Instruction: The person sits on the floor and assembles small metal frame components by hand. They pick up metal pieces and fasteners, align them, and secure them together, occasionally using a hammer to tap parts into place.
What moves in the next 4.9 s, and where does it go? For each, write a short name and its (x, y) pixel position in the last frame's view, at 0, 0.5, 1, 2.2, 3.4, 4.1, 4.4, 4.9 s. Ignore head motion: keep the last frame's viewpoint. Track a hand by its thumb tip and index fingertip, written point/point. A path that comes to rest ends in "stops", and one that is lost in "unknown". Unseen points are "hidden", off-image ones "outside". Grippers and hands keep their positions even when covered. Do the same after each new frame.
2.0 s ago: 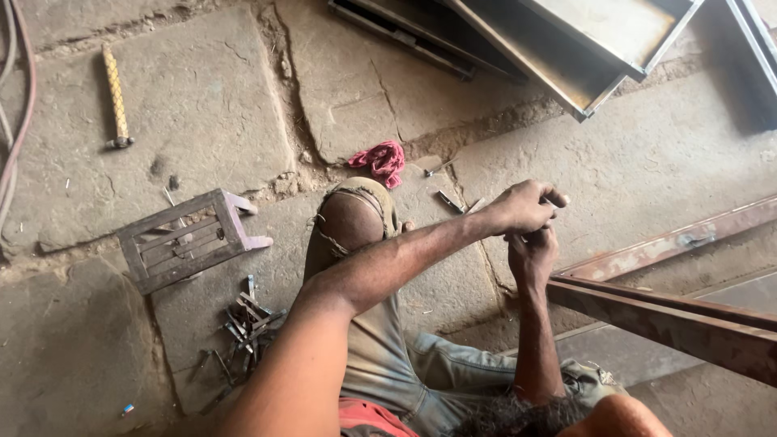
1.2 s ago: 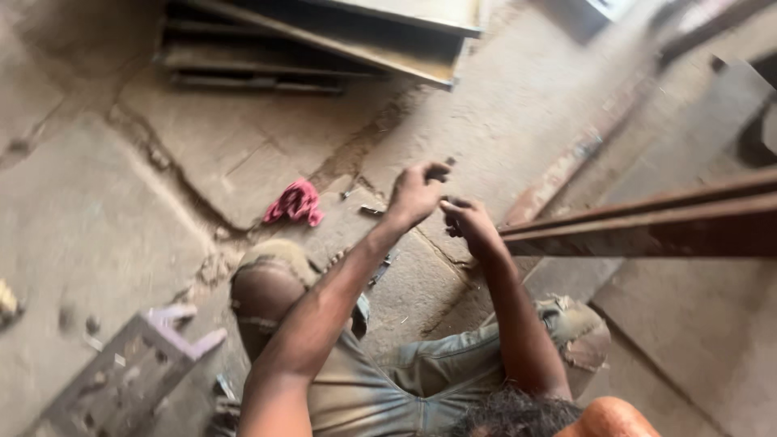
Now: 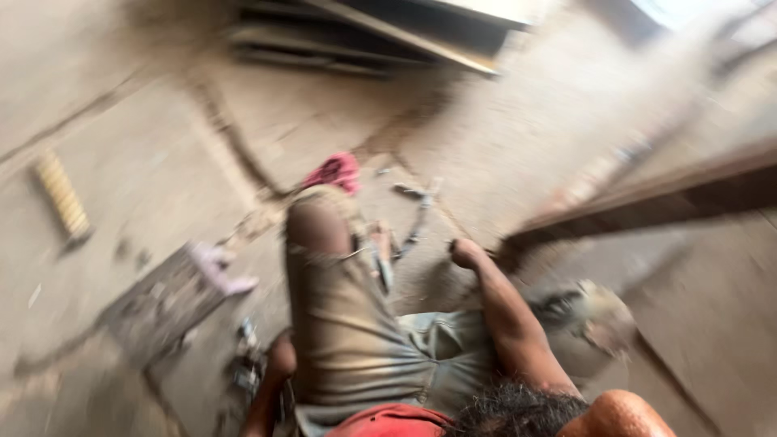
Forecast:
T-handle tap wrench: (421, 247) (401, 253) (403, 246) (407, 242) (413, 247) (526, 172) (585, 175) (544, 251)
short flat metal bar: (262, 241) (260, 368) hidden hidden hidden hidden hidden hidden
short flat metal bar: hidden hidden hidden hidden hidden (521, 146) (589, 127) (549, 213)
left hand: (270, 319)/(267, 311) (267, 368)/(260, 361) (277, 366)/(268, 355) (279, 359)/(270, 350) (300, 341)/(285, 335) (314, 316)/(296, 304) (304, 312)/(291, 304) (295, 302)/(284, 294)
right hand: (445, 250)/(442, 244) (393, 254)/(405, 240) (390, 243)/(413, 239) (401, 251)/(419, 243) (408, 238)/(408, 245) (519, 165)/(513, 151) (599, 162)/(590, 125) (561, 254)/(545, 202)

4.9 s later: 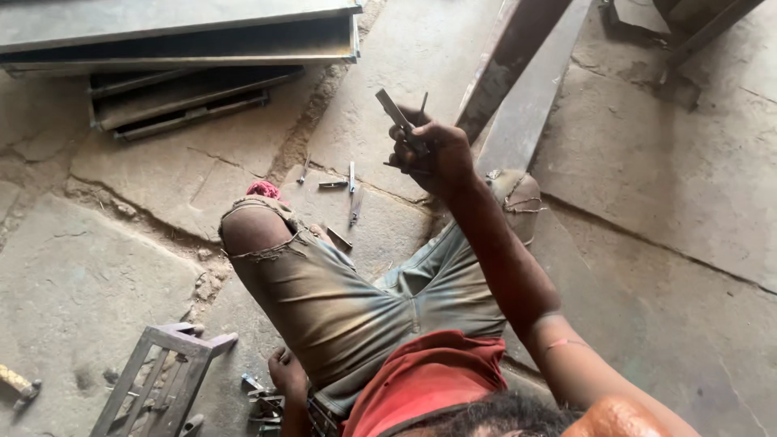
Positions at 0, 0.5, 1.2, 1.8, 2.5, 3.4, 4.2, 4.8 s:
T-handle tap wrench: (412, 143) (435, 229) (427, 253) (391, 315) (333, 262) (335, 274) (361, 259) (348, 249)
short flat metal bar: (395, 114) (419, 193) (399, 241) (350, 235) (297, 224) (327, 262) (336, 255) (325, 262)
left hand: (293, 349)/(280, 350) (269, 297)/(266, 291) (397, 253)/(404, 247) (336, 244)/(329, 242) (300, 241)/(302, 234) (326, 268)/(323, 265) (340, 248)/(347, 269) (316, 249)/(333, 267)
right hand: (419, 134)/(390, 111) (437, 217)/(424, 188) (411, 262)/(408, 255) (370, 307)/(369, 302) (332, 269)/(325, 265) (332, 275)/(323, 272) (348, 247)/(349, 240) (304, 129)/(201, 163)

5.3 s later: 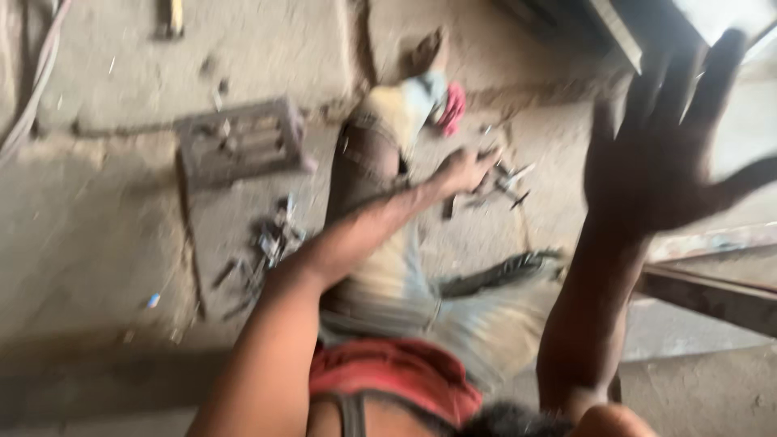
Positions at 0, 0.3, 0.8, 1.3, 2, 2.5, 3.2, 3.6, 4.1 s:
T-handle tap wrench: (511, 194) (515, 203) (523, 199) (534, 161) (489, 199) (541, 172) (535, 171) (538, 178) (537, 191)
short flat metal bar: (488, 174) (495, 181) (501, 176) (515, 147) (481, 188) (526, 148) (523, 151) (521, 152) (516, 169)
left hand: (499, 156)/(483, 172) (507, 153)/(499, 154) (514, 162)/(497, 177) (518, 123)/(516, 164) (513, 169)/(484, 188) (550, 140)/(541, 148) (548, 130)/(545, 129) (541, 127)/(522, 152) (553, 134)/(525, 167)
right hand: outside/(746, 32) outside outside/(751, 12) (518, 140)/(570, 98) (499, 210)/(491, 189) (535, 179)/(534, 179) (566, 167)/(551, 165) (518, 190)/(559, 171) (531, 209)/(559, 195)

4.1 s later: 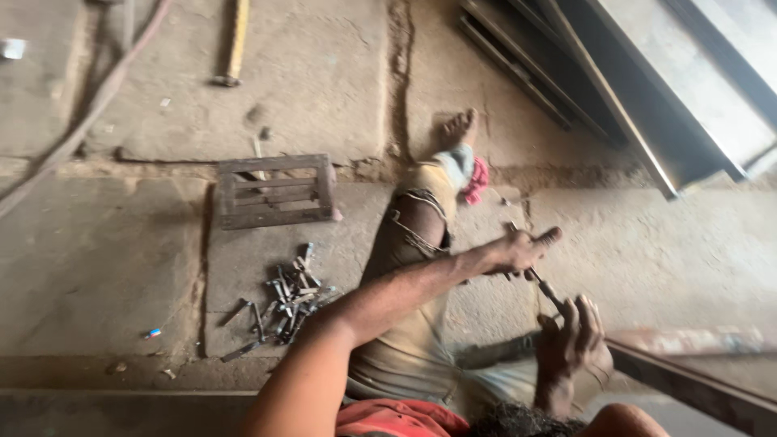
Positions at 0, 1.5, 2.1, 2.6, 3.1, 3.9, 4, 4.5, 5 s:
T-handle tap wrench: (549, 294) (543, 284) (534, 267) (529, 279) (525, 268) (511, 280) (510, 277) (514, 288) (522, 300)
short flat metal bar: (524, 265) (526, 257) (516, 244) (520, 247) (505, 247) (500, 255) (501, 251) (498, 261) (515, 274)
left hand: (559, 237)/(532, 263) (551, 231)/(536, 255) (530, 213)/(537, 220) (541, 238)/(535, 237) (520, 230)/(521, 219) (526, 235)/(500, 247) (525, 234)/(502, 248) (520, 243)/(512, 263) (544, 265)/(536, 247)
right hand: (544, 312)/(569, 299) (551, 308)/(559, 289) (534, 287)/(552, 273) (555, 282)/(523, 291) (515, 284)/(544, 274) (529, 282)/(514, 282) (523, 285)/(549, 278) (515, 299)/(535, 287) (525, 302)/(530, 298)

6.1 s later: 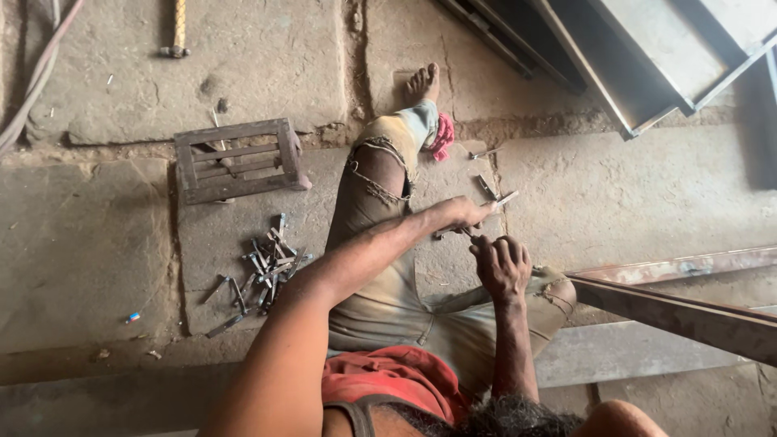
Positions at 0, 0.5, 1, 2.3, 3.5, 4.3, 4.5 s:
T-handle tap wrench: (475, 239) (476, 242) (466, 238) (495, 222) (449, 289) (506, 226) (527, 202)
short flat metal bar: (465, 223) (455, 233) (480, 219) (540, 185) hidden hidden (519, 165)
left hand: (499, 206)/(477, 230) (492, 210)/(474, 222) (519, 224)/(498, 221) (561, 198)/(559, 170) (607, 197)/(602, 157) (583, 211)/(604, 140) (572, 150)/(549, 161)
right hand: (473, 243)/(482, 238) (482, 243)/(488, 242) (502, 236)/(488, 238) (508, 231)/(494, 229) (447, 283)/(440, 291) (509, 220)/(503, 219) (514, 214)/(532, 205)

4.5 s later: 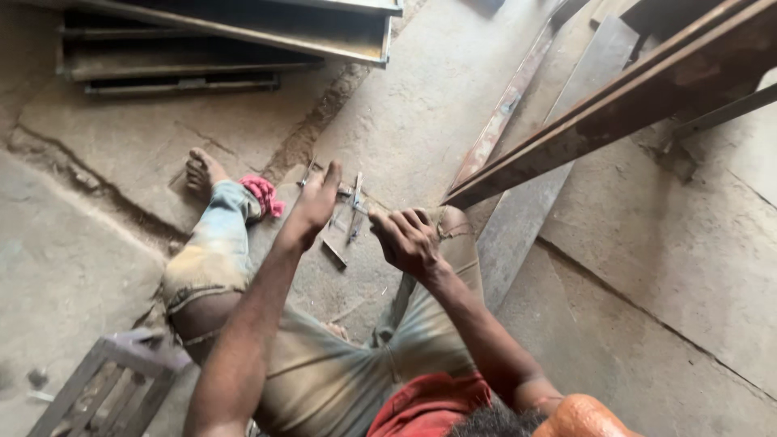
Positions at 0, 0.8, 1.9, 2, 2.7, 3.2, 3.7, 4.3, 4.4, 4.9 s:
T-handle tap wrench: (370, 214) (376, 232) (398, 224) (406, 220) (397, 244) (398, 204) (376, 203) (375, 201) (370, 199) (364, 226)
short flat metal bar: (335, 197) (348, 226) (374, 216) (378, 207) (389, 226) (369, 198) (352, 188) (351, 186) (343, 182) (355, 209)
left hand: (351, 155)/(349, 166) (378, 209)/(349, 227) (409, 199)/(380, 211) (395, 169)/(379, 196) (425, 216)/(392, 220) (361, 149)/(366, 194) (358, 137)/(365, 177) (361, 142)/(353, 175) (345, 132)/(347, 172) (378, 173)/(356, 198)
right hand: (374, 230)/(375, 213) (363, 224)/(367, 216) (404, 197)/(391, 205) (414, 205)/(417, 193) (396, 214)/(380, 229) (399, 221)/(412, 198) (382, 223)/(389, 199) (394, 208)/(389, 193) (374, 225)/(381, 199) (369, 205)/(350, 211)

